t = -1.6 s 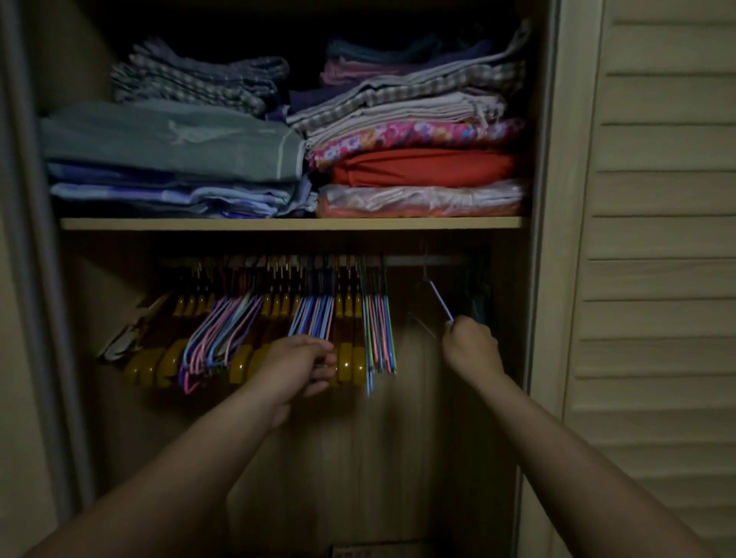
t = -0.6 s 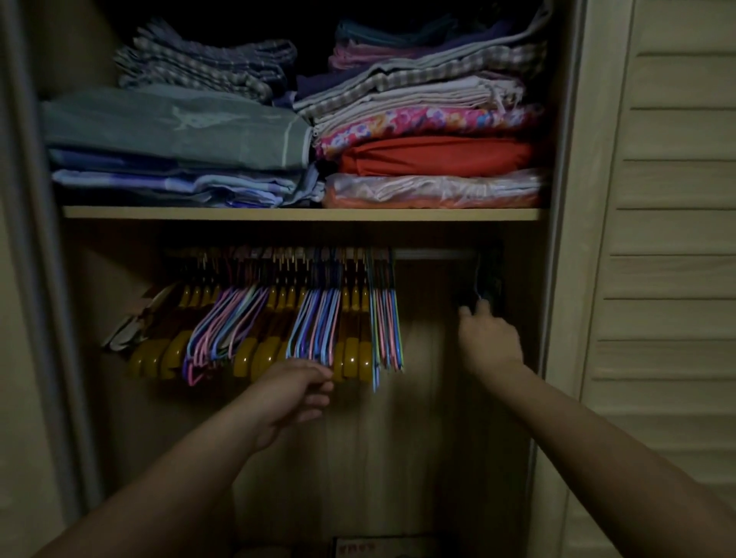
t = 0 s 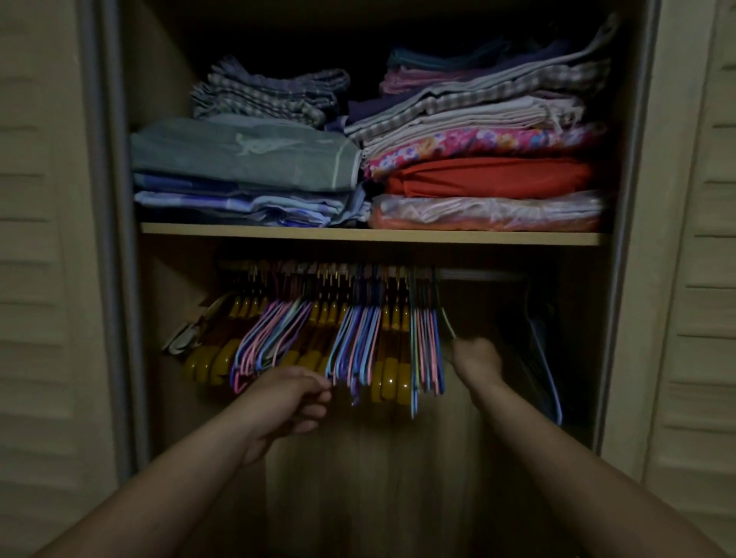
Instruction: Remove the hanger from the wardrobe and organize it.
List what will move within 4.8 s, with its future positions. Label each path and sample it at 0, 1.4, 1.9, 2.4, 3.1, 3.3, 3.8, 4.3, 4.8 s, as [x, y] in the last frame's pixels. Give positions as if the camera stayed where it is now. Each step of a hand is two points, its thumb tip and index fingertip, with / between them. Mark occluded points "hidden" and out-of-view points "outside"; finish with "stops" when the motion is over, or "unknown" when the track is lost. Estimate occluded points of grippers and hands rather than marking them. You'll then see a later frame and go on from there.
green wire hanger: [449, 330] outside outside outside [491, 407] [506, 366] [509, 332] [528, 332] [538, 358]
left hand: [316, 382]/[330, 385] outside outside outside [349, 450]/[359, 454] [356, 391]/[363, 397] [353, 381]/[361, 389] [354, 392]/[364, 400] [356, 377]/[363, 386]
right hand: [455, 337]/[451, 350] outside outside outside [521, 460]/[512, 484] [526, 403]/[516, 423] [513, 355]/[523, 339] [535, 373]/[533, 353] [430, 344]/[430, 354]

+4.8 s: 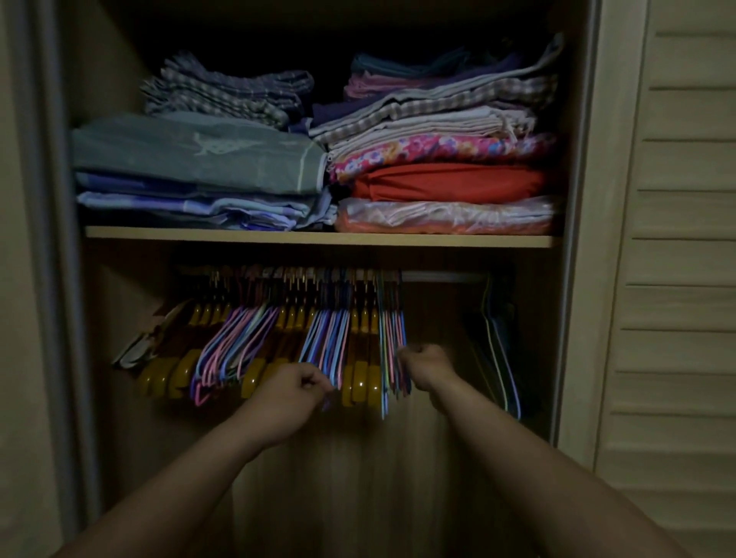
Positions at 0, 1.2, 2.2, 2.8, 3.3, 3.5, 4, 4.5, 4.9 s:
blue wire hanger: [404, 345] [446, 316] outside outside outside [455, 468] [473, 331] [478, 328] [488, 324]
left hand: [325, 383]/[333, 392] [305, 457]/[316, 464] outside outside outside outside/[336, 553] [328, 361]/[337, 370] [316, 375]/[325, 368] [324, 387]/[332, 383]
right hand: [398, 346]/[399, 356] [453, 325]/[455, 315] outside outside outside [466, 514]/[450, 501] [475, 349]/[467, 352] [484, 353]/[486, 349] [489, 362]/[490, 339]

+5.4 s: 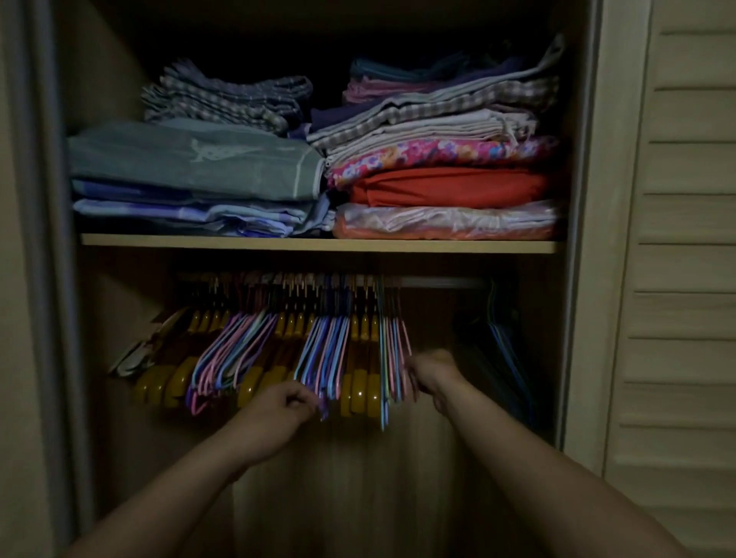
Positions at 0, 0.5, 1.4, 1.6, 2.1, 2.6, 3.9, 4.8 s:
pink wire hanger: [408, 354] [426, 361] outside outside outside outside [469, 347] [492, 367]
pink wire hanger: hidden hidden [399, 357] [399, 357] [399, 357] [399, 357] [399, 357] [406, 337]
left hand: [312, 402]/[321, 406] [299, 446]/[307, 451] outside outside outside outside [293, 399]/[305, 407] [270, 389]/[284, 395]
right hand: [403, 357]/[401, 362] [444, 346]/[445, 356] outside outside outside outside [481, 383]/[479, 351] [415, 330]/[418, 319]

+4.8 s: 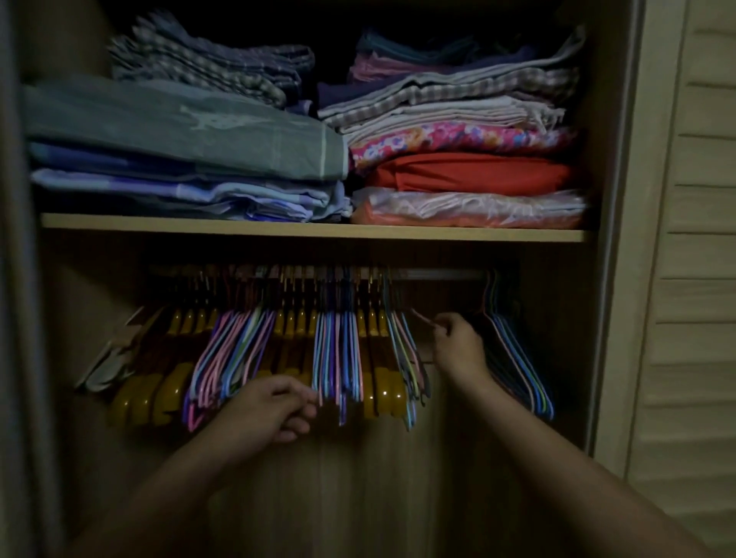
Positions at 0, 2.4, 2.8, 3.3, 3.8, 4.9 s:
pink wire hanger: [427, 331] outside [484, 460] [484, 365] [474, 342] [502, 366]
left hand: [300, 395]/[317, 401] outside [384, 492]/[391, 499] [350, 373]/[355, 388] [323, 389]/[330, 403] [320, 404]/[330, 416]
right hand: [438, 323]/[437, 312] outside [523, 502]/[506, 487] [522, 412]/[517, 374] [496, 374]/[487, 331] [415, 367]/[416, 367]

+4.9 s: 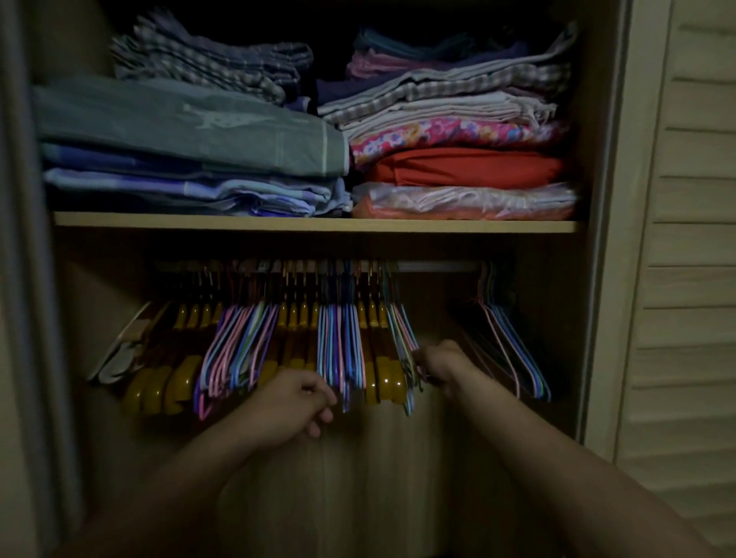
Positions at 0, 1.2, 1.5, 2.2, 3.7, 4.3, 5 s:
light blue wire hanger: [414, 343] outside outside outside [478, 321] [498, 345] hidden
right hand: [414, 355]/[415, 355] outside outside outside [489, 347]/[491, 311] [431, 348]/[427, 349] [409, 354]/[408, 351]

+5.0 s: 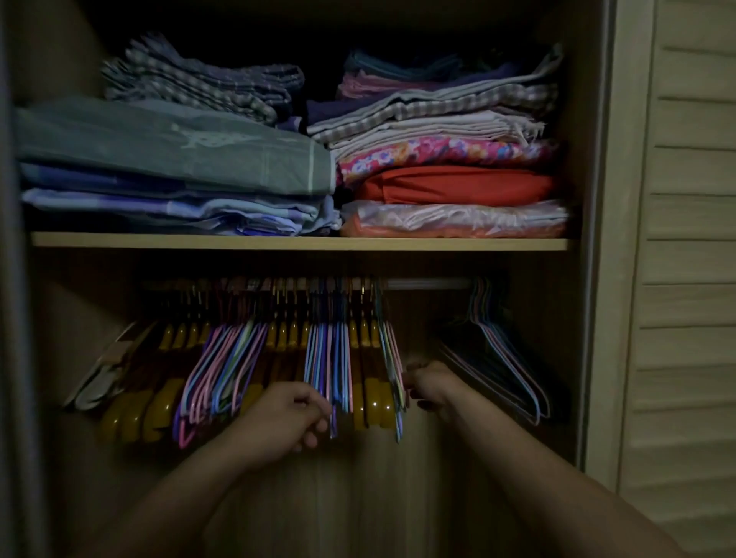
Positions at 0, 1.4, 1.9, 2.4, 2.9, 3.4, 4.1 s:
pale pink wire hanger: [403, 368] outside outside outside outside outside [454, 336]
right hand: [401, 376]/[400, 373] [440, 500]/[429, 510] outside outside outside outside [469, 347]/[461, 355]

